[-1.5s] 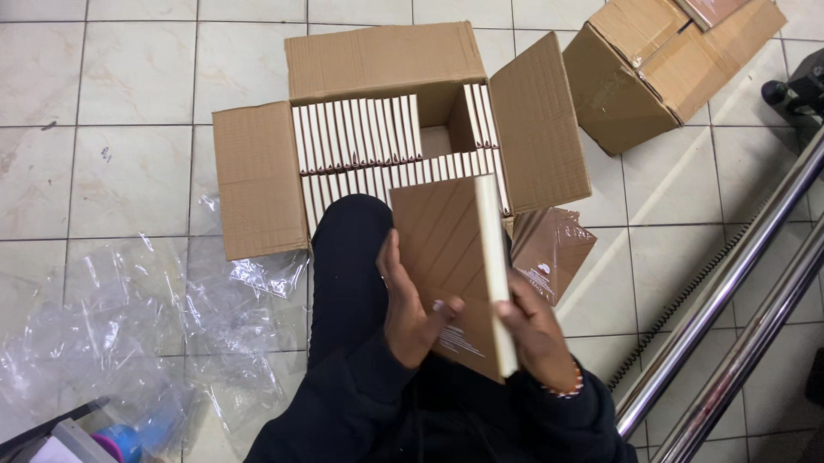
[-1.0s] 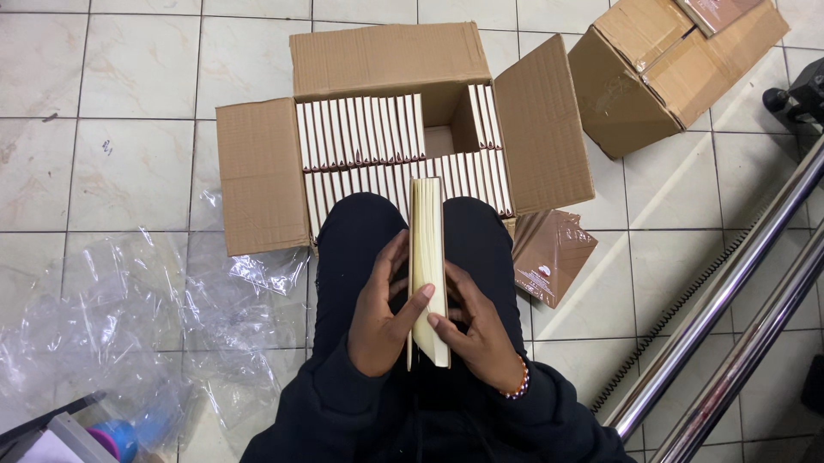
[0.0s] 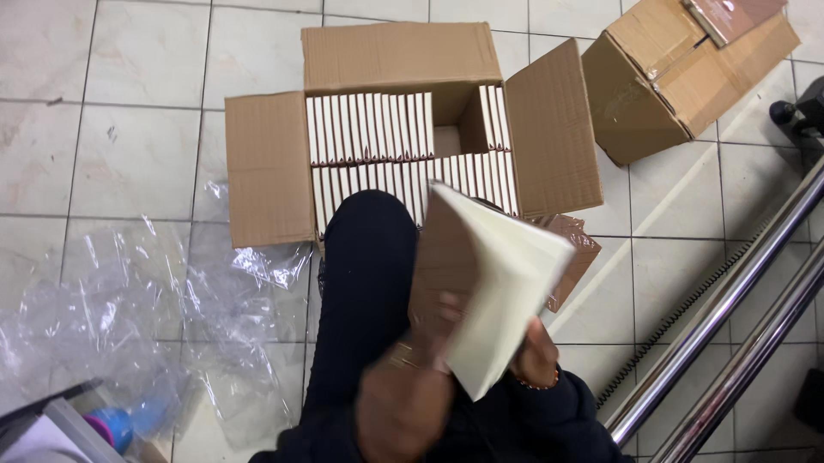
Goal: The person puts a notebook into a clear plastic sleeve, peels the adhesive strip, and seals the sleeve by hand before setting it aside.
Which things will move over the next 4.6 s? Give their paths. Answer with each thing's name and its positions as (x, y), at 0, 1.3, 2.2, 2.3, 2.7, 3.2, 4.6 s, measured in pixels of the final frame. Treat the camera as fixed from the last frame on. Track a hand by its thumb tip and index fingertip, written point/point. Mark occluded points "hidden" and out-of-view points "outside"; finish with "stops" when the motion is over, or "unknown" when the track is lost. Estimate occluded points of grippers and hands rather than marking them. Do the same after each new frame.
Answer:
brown striped notebook: (483, 286) (476, 272) (467, 285) (456, 302) stops
clear plastic sleeve: hidden (277, 334) (354, 303) (365, 320) (432, 355) (428, 343) (426, 340)
left hand: (455, 351)/(445, 301) (297, 343)/(299, 341) (343, 368)/(343, 350) (345, 391)/(337, 348) (341, 314)/(316, 271) (348, 304)/(352, 308) (318, 332)/(326, 331)
right hand: (530, 315)/(509, 272) (486, 272)/(514, 244) (416, 359)/(400, 352) (454, 345)/(436, 343) (508, 303)/(514, 273) (520, 290)/(513, 291) (544, 265)/(544, 271)

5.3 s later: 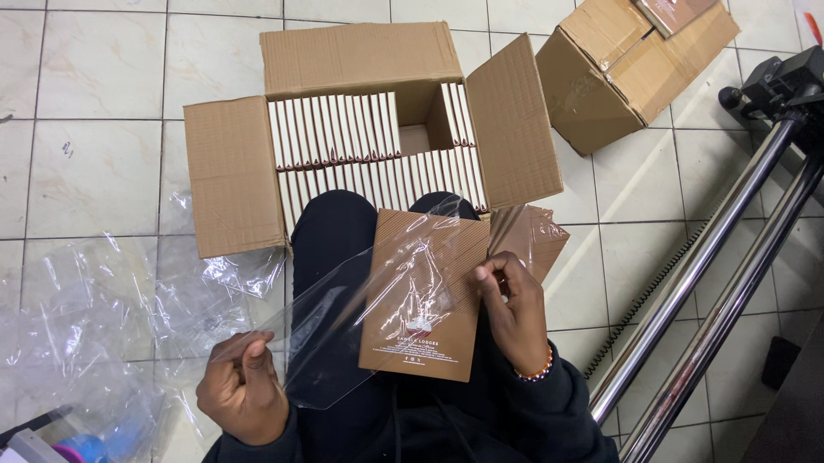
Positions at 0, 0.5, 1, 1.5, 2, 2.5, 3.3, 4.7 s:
brown striped notebook: (424, 295) (424, 295) (424, 295) (424, 295) (435, 322) (471, 322) (440, 290) (401, 287)
clear plastic sleeve: (380, 309) (377, 303) (482, 154) (365, 232) (347, 233) (352, 229) (313, 271) (323, 202)
left hand: (255, 338)/(264, 340) (237, 334)/(248, 335) (366, 312)/(304, 357) (362, 294)/(361, 285) (338, 298)/(340, 283) (341, 302)/(344, 275) (370, 324)/(368, 317) (360, 256)/(365, 247)
right hand: (473, 273)/(478, 278) (465, 262)/(463, 265) (500, 293)/(498, 289) (445, 262)/(427, 261) (448, 286)/(463, 255) (516, 302)/(507, 270) (496, 284)/(491, 258) (423, 339)/(446, 300)

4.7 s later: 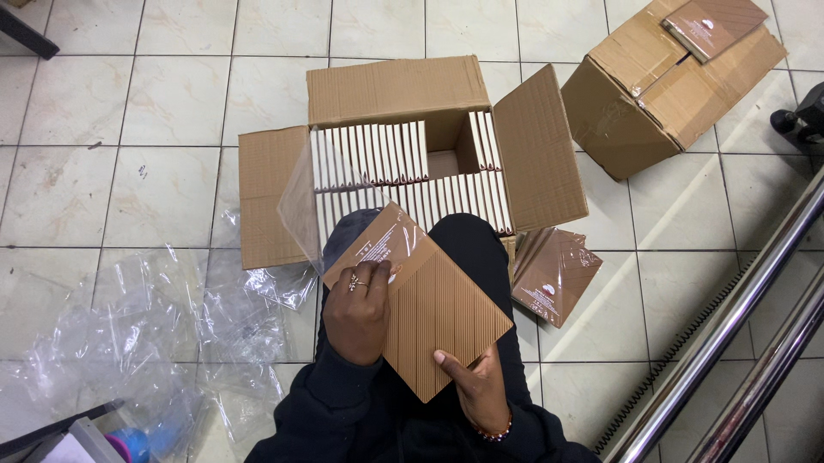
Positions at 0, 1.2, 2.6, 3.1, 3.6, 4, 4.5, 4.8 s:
brown striped notebook: (418, 302) (418, 291) (426, 285) (403, 307) (384, 299) (388, 270) (381, 276) (405, 266)
clear plastic sleeve: (348, 219) (353, 203) (362, 202) (337, 235) (330, 245) (384, 265) (380, 272) (405, 268)
left hand: (379, 270)/(384, 261) (423, 272)/(424, 255) (381, 325)/(391, 313) (397, 288)/(400, 267) (399, 299)/(403, 288) (440, 336)/(444, 323) (437, 335)/(443, 321) (459, 355)/(464, 342)
right hand: (438, 354)/(463, 318) (427, 354)/(442, 317) (453, 338)/(470, 296) (421, 366)/(425, 321) (413, 364)/(453, 369) (430, 334)/(430, 337) (426, 332)/(421, 302) (450, 328)/(445, 333)

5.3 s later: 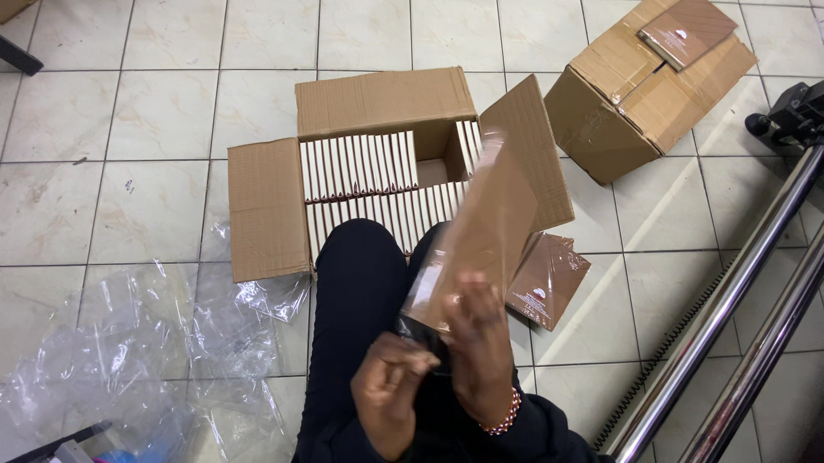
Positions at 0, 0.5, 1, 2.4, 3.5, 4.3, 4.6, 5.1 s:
brown striped notebook: (474, 244) (433, 256) (421, 269) (388, 275) (383, 271) (397, 312) (425, 406) (448, 324)
clear plastic sleeve: (471, 250) (432, 262) (422, 277) (388, 275) (383, 271) (397, 312) (425, 406) (448, 324)
left hand: (424, 357)/(424, 365) (406, 367)/(390, 349) (412, 379)/(414, 375) (368, 361)/(368, 363) (343, 362)/(349, 353) (394, 390)/(402, 376) (400, 434)/(381, 422) (404, 351)/(410, 329)
right hand: (452, 337)/(455, 296) (448, 330)/(441, 312) (462, 325)/(478, 303) (463, 334)/(458, 339) (448, 310)/(456, 320) (457, 367)/(433, 352) (503, 401)/(491, 382) (517, 273)/(508, 271)

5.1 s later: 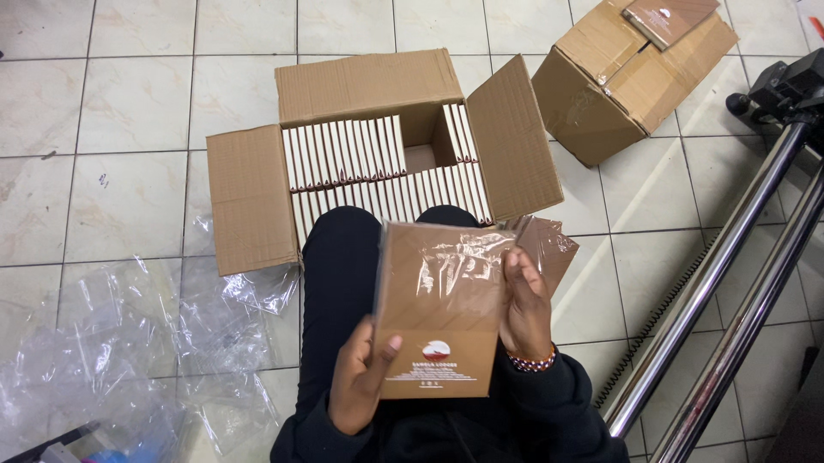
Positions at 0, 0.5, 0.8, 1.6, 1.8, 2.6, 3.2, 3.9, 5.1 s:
brown striped notebook: (442, 310) (449, 286) (448, 286) (449, 294) (455, 292) (446, 273) (558, 246) (530, 253) (530, 253)
clear plastic sleeve: (442, 310) (449, 286) (448, 286) (449, 294) (455, 292) (446, 273) (558, 246) (530, 253) (530, 253)
left hand: (398, 338)/(403, 317) (427, 324)/(422, 298) (432, 336)/(423, 298) (428, 337)/(419, 310) (417, 324)/(410, 300) (404, 299)/(412, 300) (433, 292)/(440, 293) (435, 292)/(443, 293) (217, 395)/(189, 422)
right hand: (510, 257)/(500, 255) (511, 282)/(515, 254) (418, 346)/(405, 297) (480, 267)/(510, 227) (509, 282)/(494, 282) (497, 315)/(479, 290) (592, 297)/(584, 272) (544, 295)/(569, 289) (442, 298)/(450, 274)

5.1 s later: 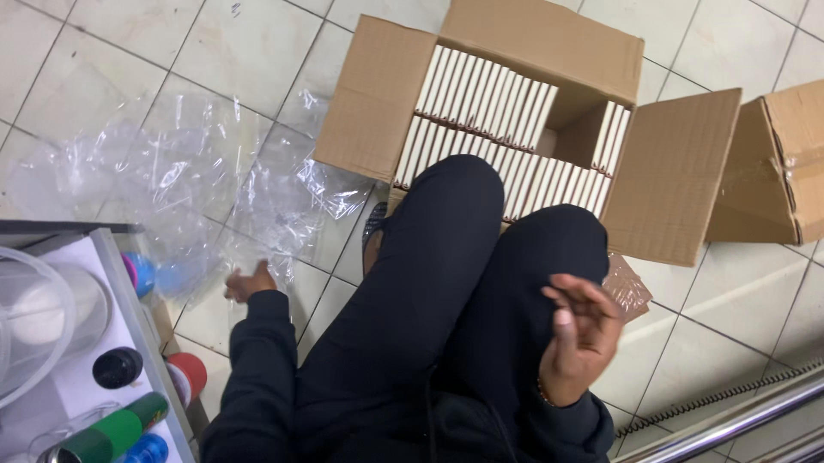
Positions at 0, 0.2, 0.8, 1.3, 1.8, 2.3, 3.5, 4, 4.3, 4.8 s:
clear plastic sleeve: (257, 277) (257, 277) (242, 269) (265, 244) (407, 237) (461, 234) (449, 220) (515, 225) (580, 260) (601, 258)
thin adhesive backing strip: hidden hidden hidden hidden (446, 333) (457, 325) (474, 321) (592, 349) hidden hidden
left hand: (268, 261)/(236, 270) (282, 286)/(250, 300) (231, 291)/(225, 307) (318, 245)/(297, 238) (412, 274)/(376, 242) (437, 279)/(413, 262) (413, 260)/(383, 253) (456, 274)/(443, 261) (503, 306)/(493, 273) (512, 334)/(503, 288)
right hand: (563, 310)/(587, 293) (513, 292)/(528, 271) (507, 286)/(518, 267) (478, 310)/(495, 287) (523, 337)/(498, 337) (463, 328)/(468, 304) (520, 335)/(511, 340) (586, 353)/(614, 337) (492, 364)/(504, 348) (506, 361)/(502, 353)

